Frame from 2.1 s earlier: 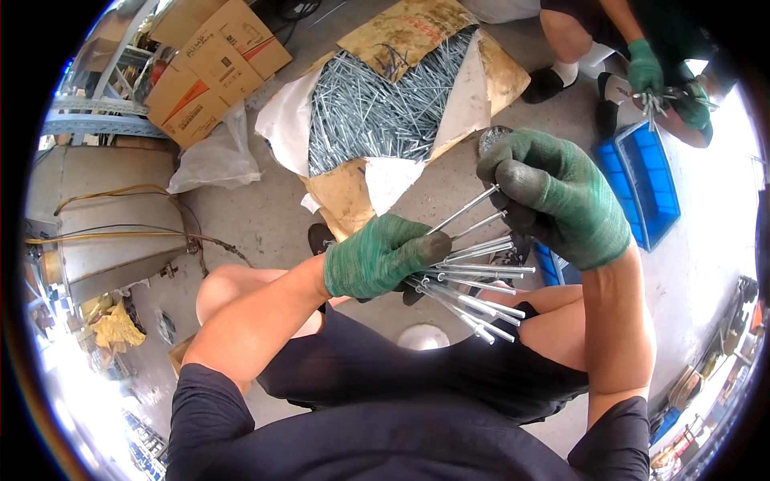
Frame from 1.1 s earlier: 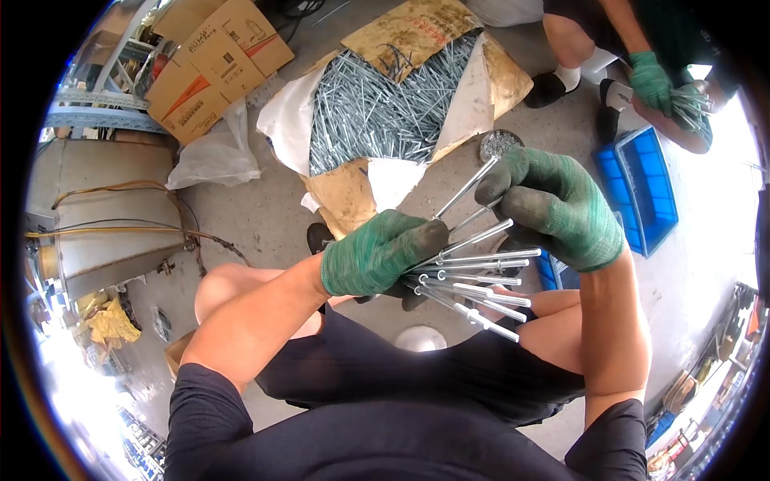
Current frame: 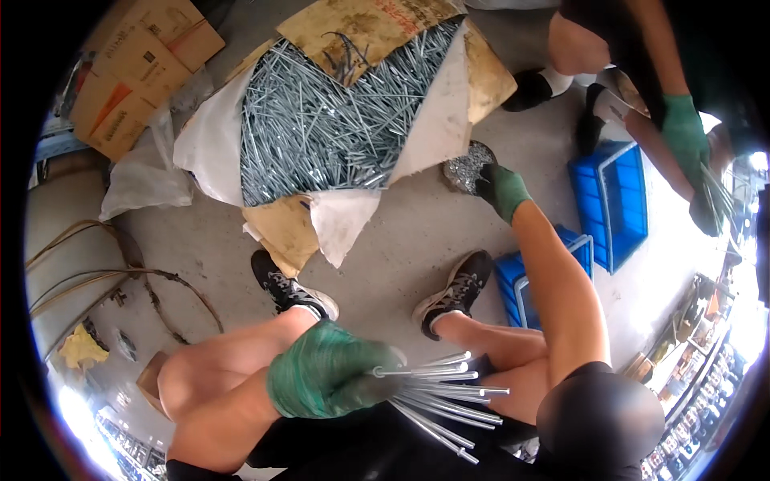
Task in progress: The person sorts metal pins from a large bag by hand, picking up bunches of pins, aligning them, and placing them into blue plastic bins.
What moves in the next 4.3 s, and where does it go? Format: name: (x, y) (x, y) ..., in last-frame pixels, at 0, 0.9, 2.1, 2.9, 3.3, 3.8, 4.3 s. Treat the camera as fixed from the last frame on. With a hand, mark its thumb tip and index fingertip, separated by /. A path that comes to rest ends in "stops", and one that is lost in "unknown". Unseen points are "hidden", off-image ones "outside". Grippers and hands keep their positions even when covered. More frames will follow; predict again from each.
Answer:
bunch of silver metal pins: (436, 391) (421, 455) (491, 278) (530, 357) (525, 371) (529, 349) (654, 370)
left hand: (388, 382)/(401, 360) outside/(400, 433) (418, 349)/(436, 310) (335, 319)/(515, 284) (339, 379)/(512, 291) (337, 356)/(521, 266) (361, 345)/(546, 309)
right hand: (482, 182)/(483, 161) outside (462, 431)/(455, 377) outside/(551, 442) (516, 480)/(495, 448) (592, 471)/(512, 430) unknown

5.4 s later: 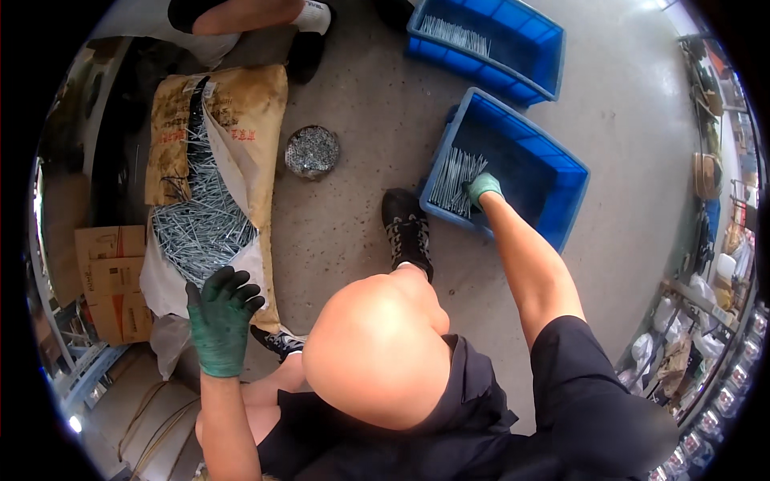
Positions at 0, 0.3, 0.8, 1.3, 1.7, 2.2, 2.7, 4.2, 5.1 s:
right hand: (461, 184)/(475, 188) (461, 200)/(479, 199) (453, 208)/(467, 205) (456, 208)/(472, 211) (470, 206)/(476, 207) (470, 213)/(468, 210) (458, 156)/(460, 162) (188, 213)/(188, 179) (204, 202)/(208, 185)

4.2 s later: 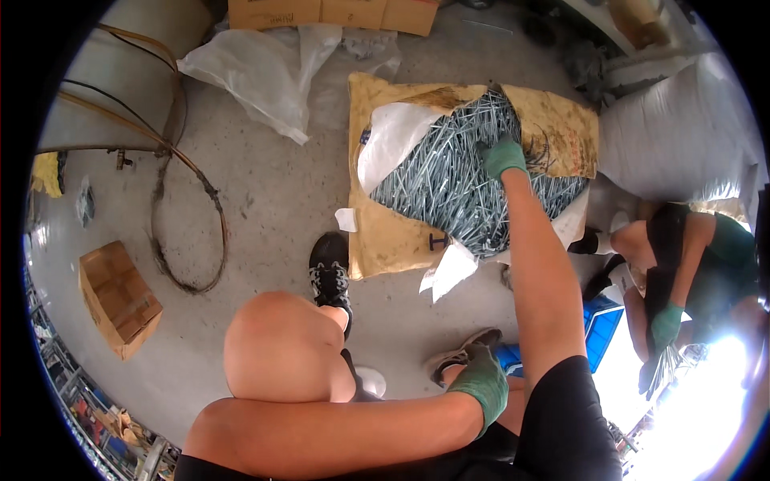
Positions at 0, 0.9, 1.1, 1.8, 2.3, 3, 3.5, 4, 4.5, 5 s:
bunch of silver metal pins: hidden hidden hidden (489, 189) (517, 175) (502, 216) (495, 223) (580, 282) (584, 394) (573, 389)
left hand: (463, 401)/(458, 398) (451, 406)/(449, 404) (450, 407)/(448, 405) (455, 410)/(453, 406) (452, 408)/(451, 403) (447, 412)/(445, 392) (446, 407)/(445, 388) (521, 356)/(508, 326) (600, 377)/(600, 364) (599, 382)/(590, 359)
right hand: (475, 146)/(504, 141) (492, 176)/(499, 170) (486, 201)/(499, 174) (478, 185)/(499, 181) (496, 187)/(509, 184) (493, 215)/(491, 207) (490, 219)/(488, 215) (574, 278)/(571, 282) (595, 399)/(576, 410) (580, 390)/(557, 387)

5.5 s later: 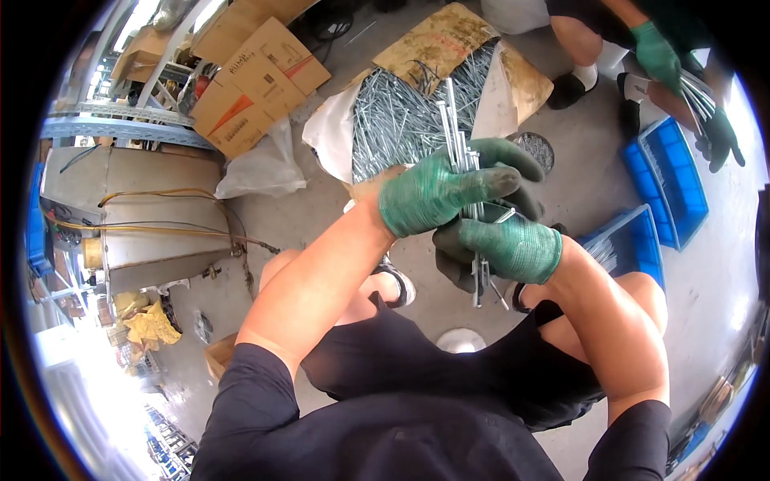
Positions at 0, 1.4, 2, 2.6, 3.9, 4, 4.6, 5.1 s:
bunch of silver metal pins: (467, 192) (519, 192) (597, 198) (640, 134) (569, 187) (589, 187) (539, 195) (494, 183)
single silver metal pin: hidden hidden (449, 263) (519, 131) hidden hidden hidden hidden
left hand: (515, 172)/(520, 182) (539, 176)/(557, 190) (433, 267)/(431, 264) (508, 165)/(510, 166) (513, 157)/(532, 157) (521, 157)/(547, 154) (538, 232)/(542, 228) (498, 206)/(506, 208)
right hand: (443, 237)/(454, 257) (487, 212)/(486, 240) (612, 134)/(596, 168) (629, 108)/(607, 133) (555, 152)/(546, 170) (589, 146)/(567, 172) (564, 181)/(523, 188) (538, 148)/(512, 139)

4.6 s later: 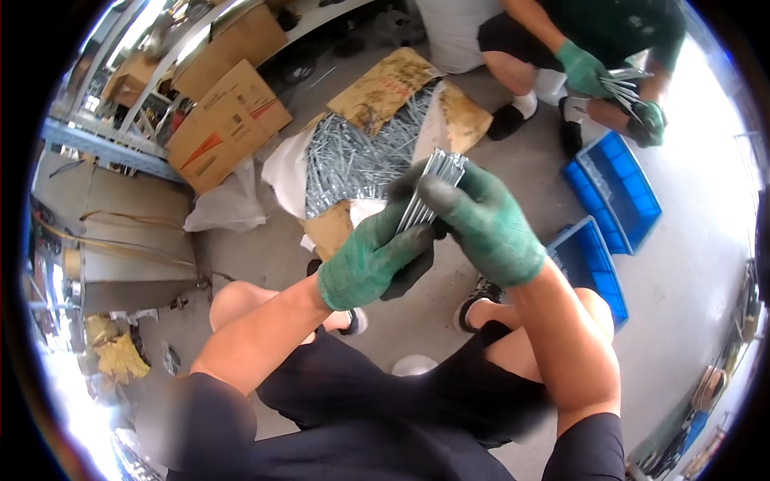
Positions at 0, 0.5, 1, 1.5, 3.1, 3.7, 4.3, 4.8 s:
bunch of silver metal pins: (427, 198) (400, 198) (407, 205) (410, 219) (390, 219) (368, 209) (406, 219) (409, 246)
left hand: (430, 229)/(445, 231) (402, 215)/(417, 220) (399, 224)/(417, 237) (402, 235)/(423, 247) (391, 235)/(416, 223) (377, 207)/(393, 220) (347, 206)/(418, 211) (405, 227)/(433, 236)
right hand: (434, 179)/(413, 194) (428, 162)/(415, 161) (437, 143)/(414, 146) (444, 148)/(409, 148) (368, 281)/(360, 260) (406, 198)/(405, 178) (372, 200)/(384, 216) (459, 136)/(436, 185)

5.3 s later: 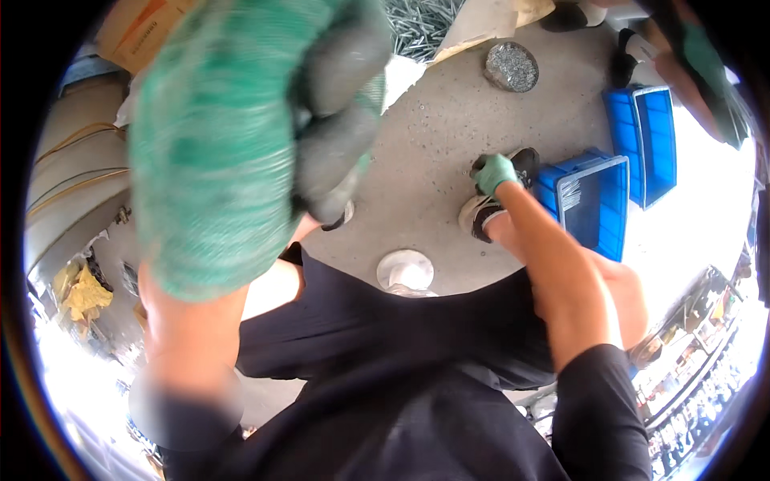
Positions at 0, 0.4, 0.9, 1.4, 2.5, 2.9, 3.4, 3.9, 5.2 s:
bunch of silver metal pins: (330, 82) (169, 53) (197, 32) (202, 102) (209, 84) (211, 85) (206, 99) (261, 8) (554, 99)
right hand: (471, 172)/(475, 168) (464, 175)/(470, 179) (433, 123)/(437, 121) (432, 115)/(430, 116) (432, 115)/(434, 115) (416, 121)/(422, 121) (382, 166)/(385, 162) (372, 171)/(376, 173) (681, 135)/(651, 117)

